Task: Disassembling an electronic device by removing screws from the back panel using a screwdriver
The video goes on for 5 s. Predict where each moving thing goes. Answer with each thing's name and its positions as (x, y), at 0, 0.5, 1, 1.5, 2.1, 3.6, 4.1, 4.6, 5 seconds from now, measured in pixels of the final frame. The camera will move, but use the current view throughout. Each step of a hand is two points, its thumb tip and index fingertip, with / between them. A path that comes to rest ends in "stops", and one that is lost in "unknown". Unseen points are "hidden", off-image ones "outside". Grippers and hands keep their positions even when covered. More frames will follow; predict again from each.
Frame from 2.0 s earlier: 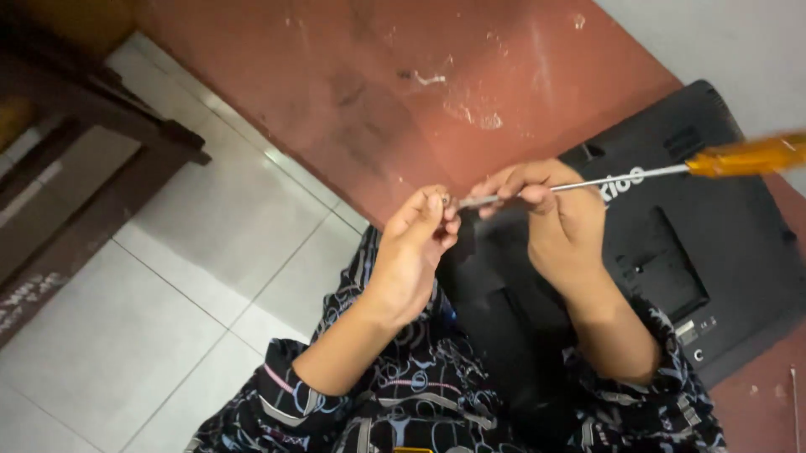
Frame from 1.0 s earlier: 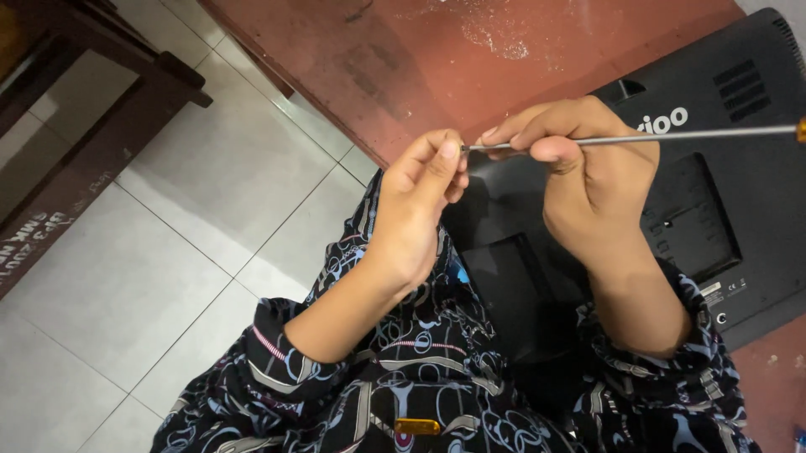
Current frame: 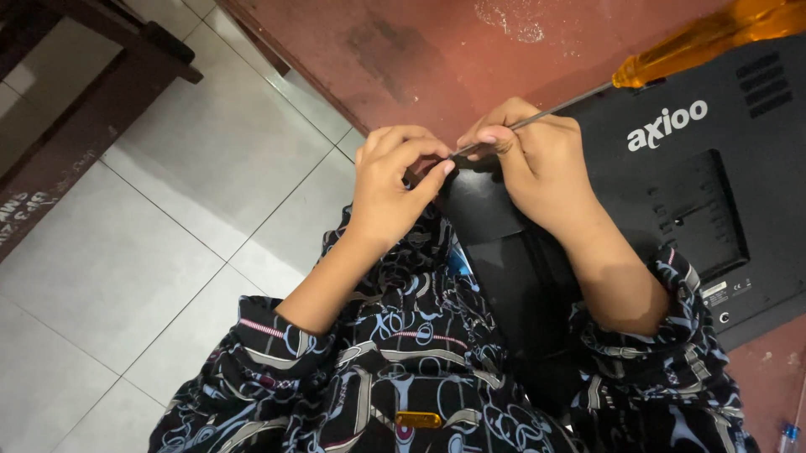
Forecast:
long screwdriver with orange handle: (620, 79) (604, 88) (571, 88) (558, 92) (537, 115) (511, 100) (522, 98) (520, 86) (525, 90)
left hand: (450, 165)/(448, 153) (444, 161)/(448, 151) (417, 157)/(428, 142) (417, 158)/(430, 143) (421, 158)/(432, 147) (447, 164)/(448, 160) stops
right hand: (476, 119)/(471, 142) (471, 128)/(468, 145) (459, 135)/(461, 152) (451, 138)/(458, 155) (457, 157)/(459, 156) (463, 144)/(454, 147) (459, 147)/(464, 148) (468, 134)/(465, 137) (464, 136)/(471, 139)

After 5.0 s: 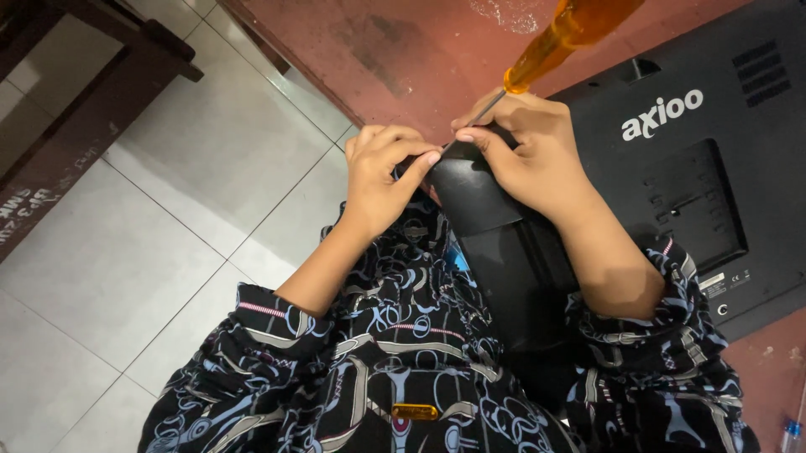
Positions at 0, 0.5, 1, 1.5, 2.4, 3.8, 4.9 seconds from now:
long screwdriver with orange handle: (515, 81) (518, 80) (523, 76) (508, 103) (509, 98) (494, 98) (494, 89)

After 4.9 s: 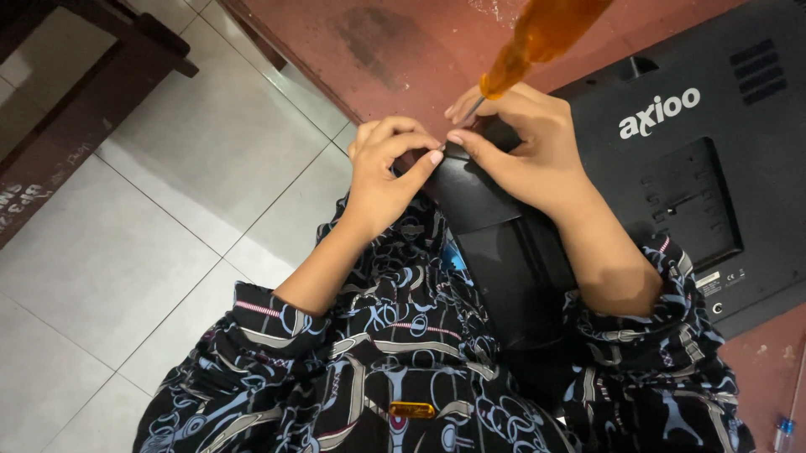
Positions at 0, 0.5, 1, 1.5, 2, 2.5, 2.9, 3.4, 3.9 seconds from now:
long screwdriver with orange handle: (492, 86) (501, 82) (505, 84) (493, 87) (501, 92) (489, 120) (588, 14) (716, 81) hidden
left hand: (439, 152)/(440, 150) (435, 155)/(440, 144) (422, 155)/(444, 144) (438, 157)/(442, 149) (424, 152)/(442, 134) (534, 142)/(529, 43) (711, 11)/(685, 45) (720, 142)/(676, 122) (478, 166)/(477, 144)
right hand: (447, 127)/(463, 130) (459, 122)/(459, 127) (457, 122)/(463, 131) (450, 128)/(448, 123) (447, 132)/(462, 134) (452, 143)/(466, 148) (466, 138)/(490, 163) outside (520, 237)/(635, 175)

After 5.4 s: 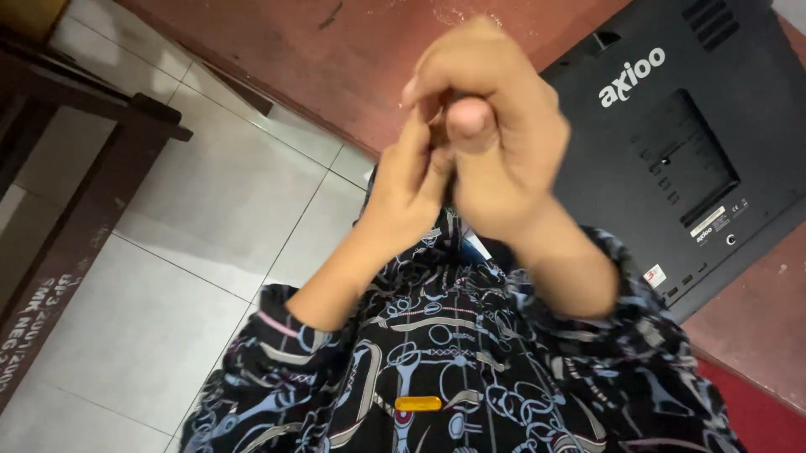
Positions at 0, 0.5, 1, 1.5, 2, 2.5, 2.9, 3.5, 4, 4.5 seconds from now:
long screwdriver with orange handle: hidden (496, 236) (468, 100) (468, 147) (489, 136) (512, 125) (565, 95) (456, 208) (730, 103) (691, 180)
left hand: (449, 148)/(444, 91) (510, 81)/(557, 196) (449, 139)/(464, 128) (451, 173)/(430, 174) (456, 124)/(445, 145) (446, 85)/(443, 95) outside outside (445, 71)/(451, 76) (460, 85)/(467, 87)
right hand: (473, 112)/(411, 100) (401, 218)/(400, 272) (542, 84)/(450, 73) (432, 120)/(399, 167) (533, 34)/(482, 79) (551, 23)/(564, 72) (529, 74)/(562, 50) (398, 177)/(408, 187) (570, 78)/(549, 88) (523, 107)/(507, 111)

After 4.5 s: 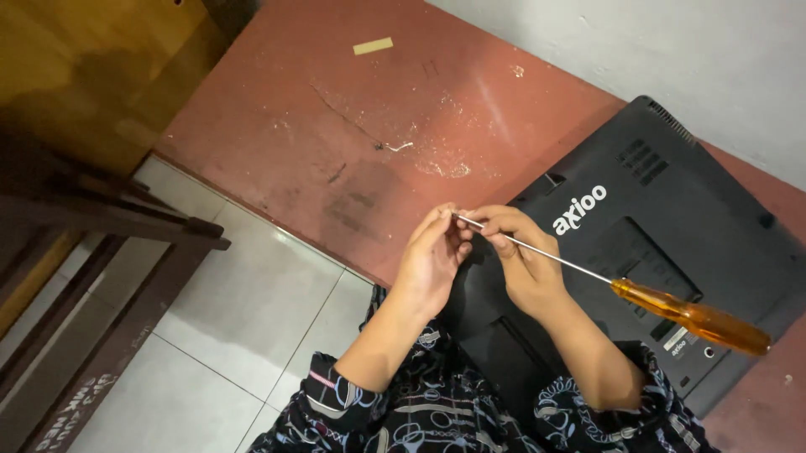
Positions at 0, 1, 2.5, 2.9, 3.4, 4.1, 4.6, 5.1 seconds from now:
long screwdriver with orange handle: (613, 283) (650, 242) (659, 191) (617, 203) (611, 198) (588, 167) (596, 165) (584, 175)
small black screw: (453, 214) (470, 215) (525, 193) (525, 187) (524, 185) hidden hidden hidden
left hand: (449, 214)/(456, 214) (462, 216)/(466, 209) (515, 103)/(531, 103) (519, 107)/(533, 106) (534, 110)/(547, 112) (560, 174)/(567, 179) (556, 175)/(566, 179) (555, 175)/(558, 183)
right hand: (491, 233)/(481, 235) (521, 217)/(509, 220) (550, 187)/(551, 199) (535, 184)/(538, 198) (529, 185)/(535, 192) (539, 183)/(550, 190) (534, 173)/(541, 177) (527, 178)/(544, 179)

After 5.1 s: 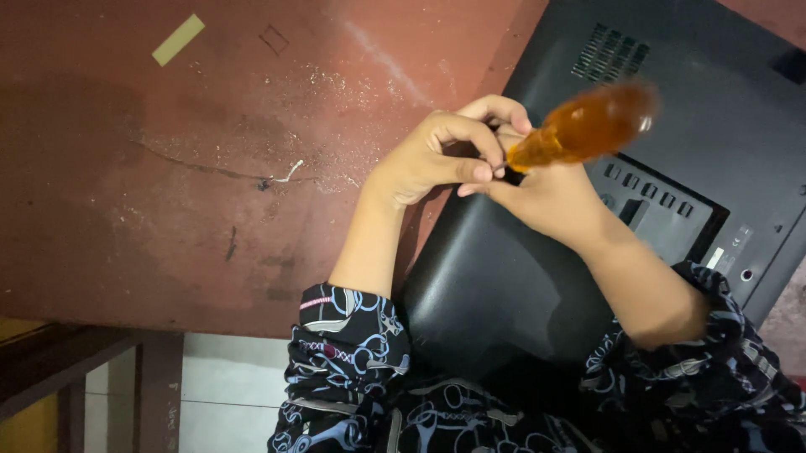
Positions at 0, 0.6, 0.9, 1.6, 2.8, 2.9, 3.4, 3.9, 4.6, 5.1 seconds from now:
long screwdriver with orange handle: (531, 151) (513, 158) (521, 149) (566, 160) hidden hidden (548, 138) (532, 126) (510, 118) hidden
left hand: (490, 176)/(500, 173) (488, 176)/(495, 175) (485, 179)/(498, 173) (499, 178)/(510, 178) (492, 177)/(486, 196) (491, 181)/(498, 187) (487, 167)/(491, 177) (486, 178)/(499, 161) (490, 156)/(498, 165) (483, 158)/(482, 164)
right hand: (457, 179)/(480, 171) (468, 186)/(478, 179) (466, 172)/(472, 166) (765, 145)/(613, 201) (550, 154)/(504, 215) (515, 234)/(480, 282) (506, 40)/(495, 161) (568, 87)/(481, 158) outside/(492, 11) (621, 72)/(521, 113)

